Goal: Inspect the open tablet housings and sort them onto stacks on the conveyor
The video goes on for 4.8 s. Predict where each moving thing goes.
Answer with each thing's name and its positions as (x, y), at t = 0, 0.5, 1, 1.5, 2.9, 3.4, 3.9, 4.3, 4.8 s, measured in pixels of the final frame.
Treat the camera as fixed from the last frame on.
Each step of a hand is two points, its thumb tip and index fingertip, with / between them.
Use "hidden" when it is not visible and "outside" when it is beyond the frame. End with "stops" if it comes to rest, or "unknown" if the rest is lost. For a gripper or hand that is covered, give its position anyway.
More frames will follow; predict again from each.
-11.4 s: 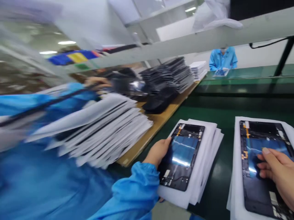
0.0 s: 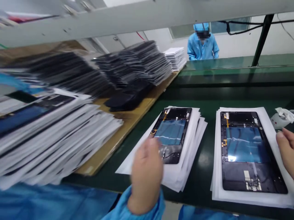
black tablet housing: (247, 150) (251, 150) (258, 153) (256, 158) hidden hidden (225, 151) (185, 143) (167, 138)
white foam sheet: (248, 156) (249, 154) (256, 150) (260, 150) (239, 148) (235, 148) (230, 148) (194, 147) (167, 147)
left hand: (171, 138)/(169, 135) (223, 136)/(220, 143) (223, 131)/(223, 138) (224, 135)/(236, 138) unknown
right hand: (274, 135)/(276, 132) (270, 135)/(267, 138) (276, 135)/(270, 128) (281, 142)/(278, 133) (255, 135)/(248, 134) unknown

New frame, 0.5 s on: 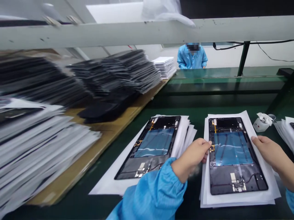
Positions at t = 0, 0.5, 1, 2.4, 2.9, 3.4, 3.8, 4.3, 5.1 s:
black tablet housing: (233, 153) (237, 154) (235, 159) hidden hidden (210, 156) (172, 152) (153, 149) (144, 151)
black tablet housing: hidden hidden hidden (240, 132) (240, 132) (240, 132) (240, 132) (240, 132) (234, 155)
white foam sheet: (235, 158) (239, 151) (241, 150) (225, 152) (221, 152) (216, 152) (182, 156) (153, 159) (137, 160)
white foam sheet: hidden hidden hidden hidden hidden hidden (224, 155) (224, 155) (235, 160)
left hand: (210, 143)/(208, 149) (209, 138)/(210, 144) (208, 141)/(220, 142) unknown
right hand: (251, 138)/(250, 141) (253, 137)/(250, 131) (258, 143)/(257, 136) (237, 138)/(233, 138) unknown

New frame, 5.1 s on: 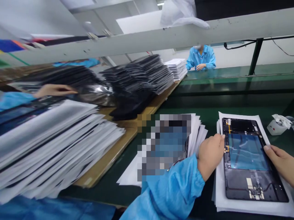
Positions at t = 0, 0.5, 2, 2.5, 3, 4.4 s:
black tablet housing: (250, 158) (251, 160) hidden hidden (224, 152) (159, 148)
white foam sheet: (250, 163) (251, 165) (236, 146) (230, 148) (227, 153) (154, 154)
left hand: (223, 137)/(221, 146) (225, 133)/(227, 141) unknown
right hand: (265, 147)/(266, 147) (268, 146)/(264, 152) (251, 144)/(245, 151) (248, 150)/(245, 151) (248, 149)/(243, 150) (273, 144)/(272, 144)

